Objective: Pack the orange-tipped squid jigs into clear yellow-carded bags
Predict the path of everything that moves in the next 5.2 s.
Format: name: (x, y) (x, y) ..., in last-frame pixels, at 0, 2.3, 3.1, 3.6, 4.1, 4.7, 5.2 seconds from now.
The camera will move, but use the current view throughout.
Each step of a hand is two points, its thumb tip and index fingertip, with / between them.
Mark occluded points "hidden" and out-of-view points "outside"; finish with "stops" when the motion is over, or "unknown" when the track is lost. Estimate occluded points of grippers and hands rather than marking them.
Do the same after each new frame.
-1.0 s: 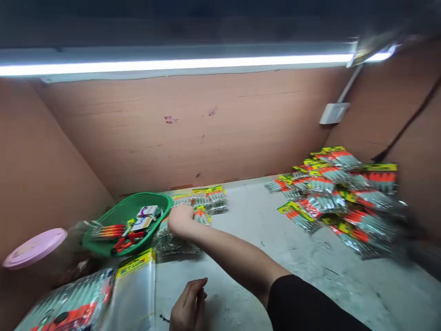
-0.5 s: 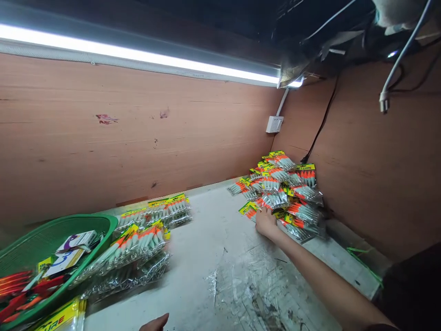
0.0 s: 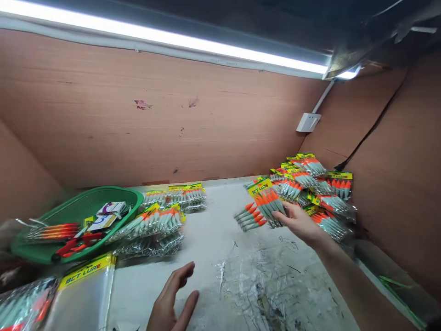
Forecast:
yellow-carded pack of squid jigs: (267, 202) (168, 219) hidden hidden hidden hidden hidden
yellow-carded pack of squid jigs: (329, 225) (332, 232) (286, 228) (188, 209) (153, 192) (165, 191) (165, 191)
yellow-carded pack of squid jigs: hidden hidden hidden hidden (322, 230) (319, 234) (321, 243)
right hand: (271, 212)/(267, 214) (340, 246)/(332, 228) (304, 235)/(293, 222) (255, 242)/(244, 239) (300, 255)/(290, 256) (309, 243)/(319, 231) (328, 248)/(320, 236)

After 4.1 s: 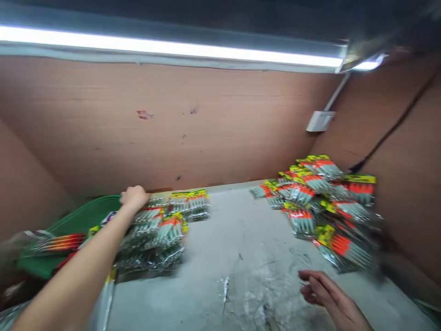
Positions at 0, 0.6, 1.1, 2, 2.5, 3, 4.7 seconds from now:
yellow-carded pack of squid jigs: (342, 248) (338, 249) (342, 264) (176, 197) (178, 199) stops
yellow-carded pack of squid jigs: hidden hidden hidden (349, 261) (351, 261) (320, 236) (199, 200)
left hand: (157, 185)/(153, 191) (228, 287)/(238, 272) (258, 294)/(256, 280) (183, 186)/(179, 186) (198, 191)/(191, 189) (250, 264)/(252, 263) unknown
right hand: (316, 278)/(304, 276) (327, 259)/(339, 245) (352, 271)/(341, 255) unknown

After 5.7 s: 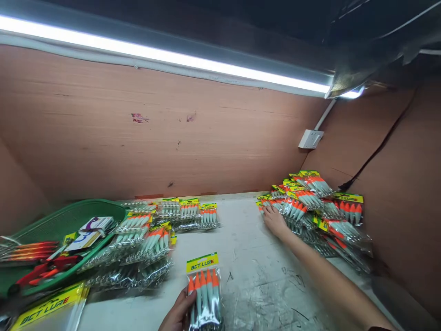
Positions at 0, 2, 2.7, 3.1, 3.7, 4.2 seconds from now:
yellow-carded pack of squid jigs: (266, 205) (225, 211) (225, 211) (225, 211) hidden hidden
yellow-carded pack of squid jigs: hidden (286, 210) (234, 257) (221, 256) hidden hidden
yellow-carded pack of squid jigs: hidden (289, 198) (290, 196) (223, 252) (227, 211) (228, 210)
right hand: (257, 215)/(258, 209) (279, 224)/(277, 214) (293, 210)/(287, 200) (229, 279)/(221, 251) (229, 216)/(230, 202) (285, 225)/(286, 223)

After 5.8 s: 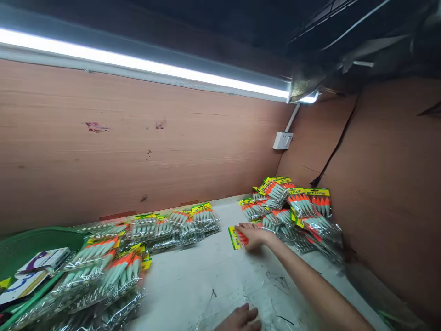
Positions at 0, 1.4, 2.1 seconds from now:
yellow-carded pack of squid jigs: (301, 203) (207, 233) (197, 211)
right hand: (234, 235)/(233, 227) (218, 226)/(219, 224) unknown

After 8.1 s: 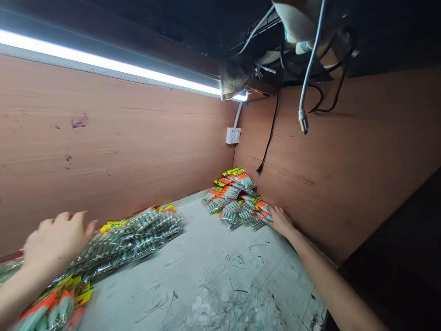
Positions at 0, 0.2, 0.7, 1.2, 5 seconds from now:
yellow-carded pack of squid jigs: (265, 211) (273, 213) (176, 254) (51, 235) (34, 247)
left hand: (97, 217)/(88, 220) (167, 245)/(166, 238) (176, 243)/(178, 239) (101, 220)/(93, 225) (131, 330)/(142, 294)
right hand: (263, 213)/(265, 208) (270, 213)/(271, 211) (211, 257)/(210, 250) (229, 262)/(226, 268) (220, 222)/(213, 220)

